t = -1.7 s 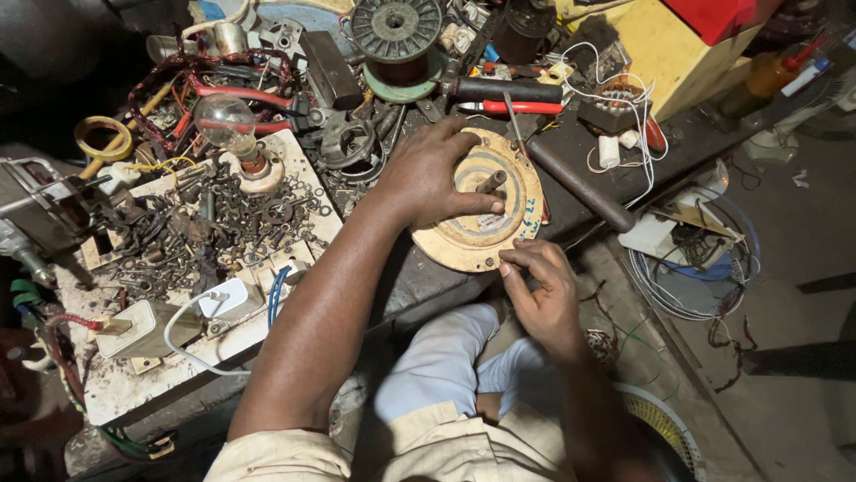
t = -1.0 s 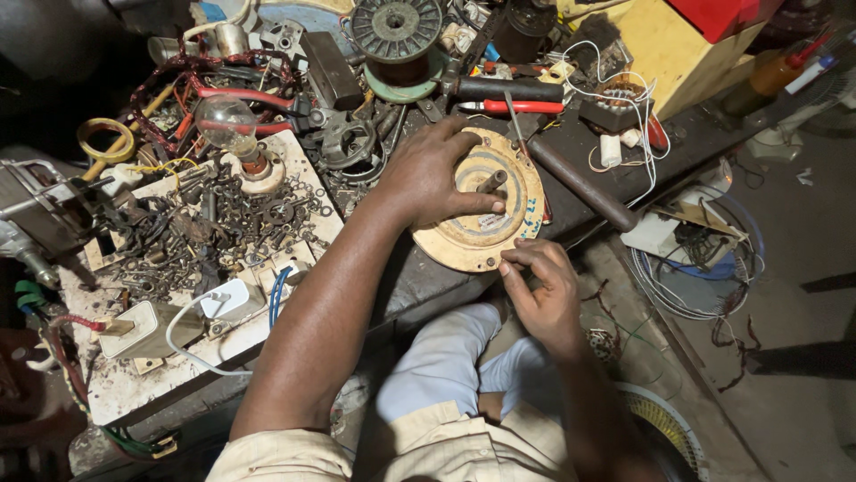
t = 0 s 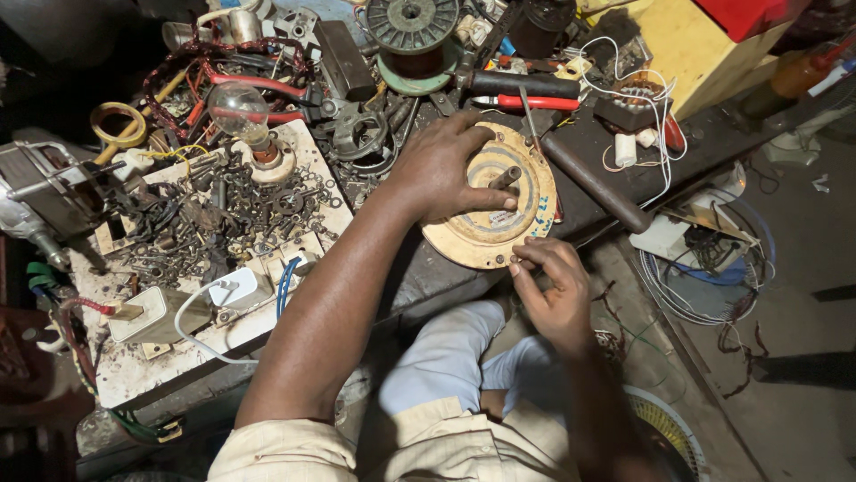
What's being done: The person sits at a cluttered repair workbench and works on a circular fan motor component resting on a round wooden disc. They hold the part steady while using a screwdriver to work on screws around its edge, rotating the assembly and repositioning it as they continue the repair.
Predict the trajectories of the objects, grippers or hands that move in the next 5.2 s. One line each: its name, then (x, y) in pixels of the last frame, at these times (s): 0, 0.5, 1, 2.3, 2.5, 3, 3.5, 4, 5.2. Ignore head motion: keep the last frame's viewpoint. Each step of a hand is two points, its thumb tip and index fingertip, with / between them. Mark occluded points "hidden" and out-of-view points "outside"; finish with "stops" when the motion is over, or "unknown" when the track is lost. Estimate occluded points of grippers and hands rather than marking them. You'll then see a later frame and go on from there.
round cream fan motor: (488, 195) (487, 195) (485, 195) (503, 184) (508, 186) (506, 191) (501, 187) (507, 185) (518, 184)
left hand: (508, 209)/(488, 131) (509, 209)/(488, 131) (507, 209)/(486, 132) (523, 188)/(493, 127) (526, 189)/(501, 126) (527, 192)/(499, 128) (522, 188)/(493, 126) (529, 186)/(505, 126) (544, 195)/(521, 135)
right hand: (517, 265)/(520, 251) (517, 267)/(517, 251) (514, 266)/(515, 253) (528, 244)/(535, 234) (534, 243)/(539, 240) (533, 250)/(537, 241) (530, 248)/(533, 235) (509, 230)/(515, 204) (356, 219)/(327, 209)

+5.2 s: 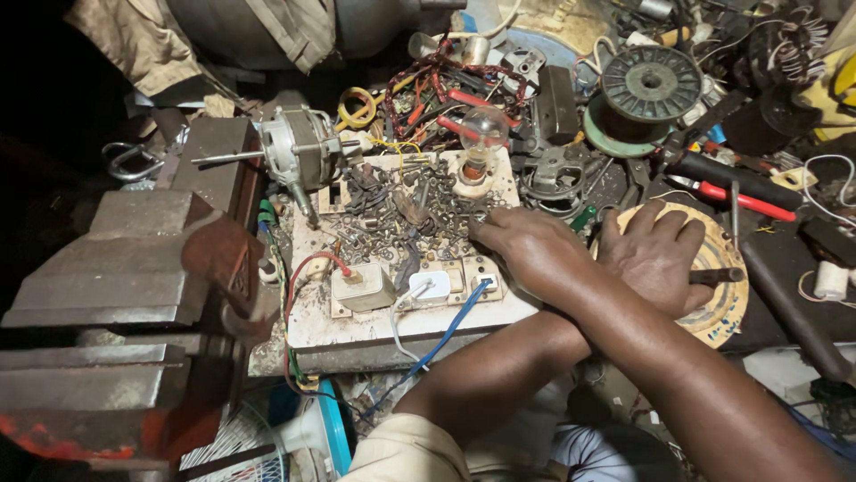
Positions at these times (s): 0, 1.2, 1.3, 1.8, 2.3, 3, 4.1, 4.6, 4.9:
round cream fan motor: (673, 276) (666, 279) (664, 277) (657, 280) (666, 278) (628, 278) stops
left hand: (699, 298)/(695, 229) (709, 294)/(692, 253) (705, 290)/(689, 252) (690, 292)/(680, 252) (699, 292)/(690, 252) (649, 288)/(645, 256) (655, 289)/(654, 250) stops
right hand: (500, 252)/(476, 233) (514, 264)/(515, 253) (509, 269)/(512, 259) (507, 266)/(513, 255) (510, 239)/(513, 224) (506, 249)/(513, 230) (646, 387)/(657, 370) (645, 370)/(646, 353) (635, 369)/(637, 352)

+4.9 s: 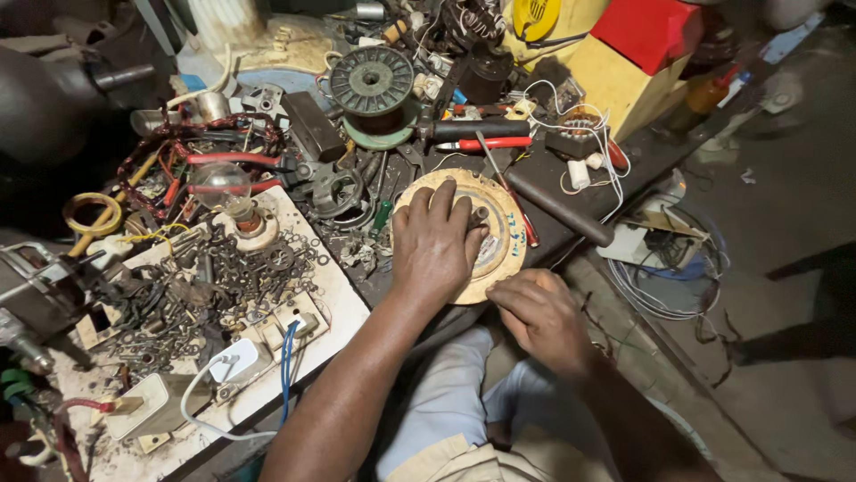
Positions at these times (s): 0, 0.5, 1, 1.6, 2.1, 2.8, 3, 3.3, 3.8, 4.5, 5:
right hand: (500, 306)/(492, 292) (502, 303)/(493, 290) (501, 301)/(494, 286) (498, 300)/(497, 288) (498, 304)/(500, 282) (490, 300)/(497, 287) (492, 306)/(495, 283) (486, 302)/(486, 287) (492, 300)/(493, 287) (497, 293)/(496, 279) (505, 303)/(512, 272)

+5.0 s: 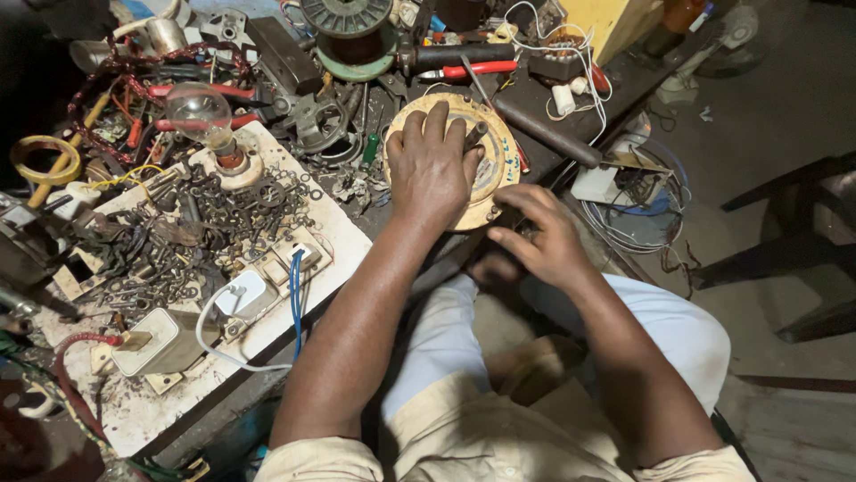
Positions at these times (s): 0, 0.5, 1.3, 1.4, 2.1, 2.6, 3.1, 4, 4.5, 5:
round cream fan motor: (453, 161) (454, 165) (449, 167) (447, 167) (453, 158) (450, 163) (454, 179) (452, 167) stops
red-handled screwdriver: (495, 114) (495, 114) (495, 114) (495, 114) (495, 114) (495, 114) (492, 111) (589, 220) (565, 190) (564, 191)
coil of grey-white cable: (619, 229) (619, 229) (635, 198) (636, 188) (630, 196) stops
left hand: (477, 158)/(459, 125) (484, 160)/(464, 128) (476, 164)/(455, 127) (474, 164)/(454, 128) (480, 150)/(462, 122) (468, 161)/(456, 137) (466, 190)/(457, 156) (473, 168)/(460, 141) stops
right hand: (497, 233)/(503, 202) (524, 201)/(524, 187) (654, 139)/(660, 131) (688, 104)/(705, 87) (642, 257)/(645, 226) (538, 251)/(531, 217) (515, 179)/(514, 138) (621, 248)/(626, 221) (594, 224)/(635, 186) (587, 212)/(601, 195)

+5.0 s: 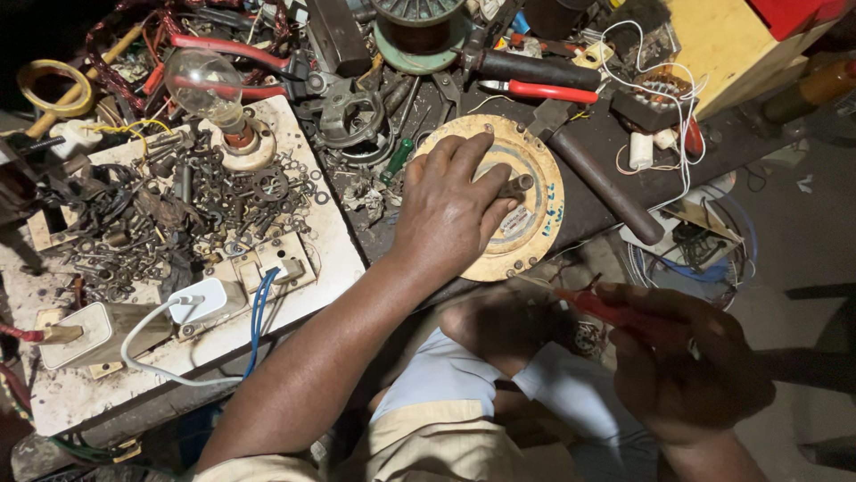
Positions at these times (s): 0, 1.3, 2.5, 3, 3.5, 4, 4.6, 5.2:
right hand: (619, 311)/(643, 293) (609, 305)/(638, 281) (622, 321)/(638, 284) (619, 335)/(625, 297) (592, 342)/(617, 319) (621, 321)/(634, 296) (603, 333)/(623, 321) (620, 329)/(644, 289)

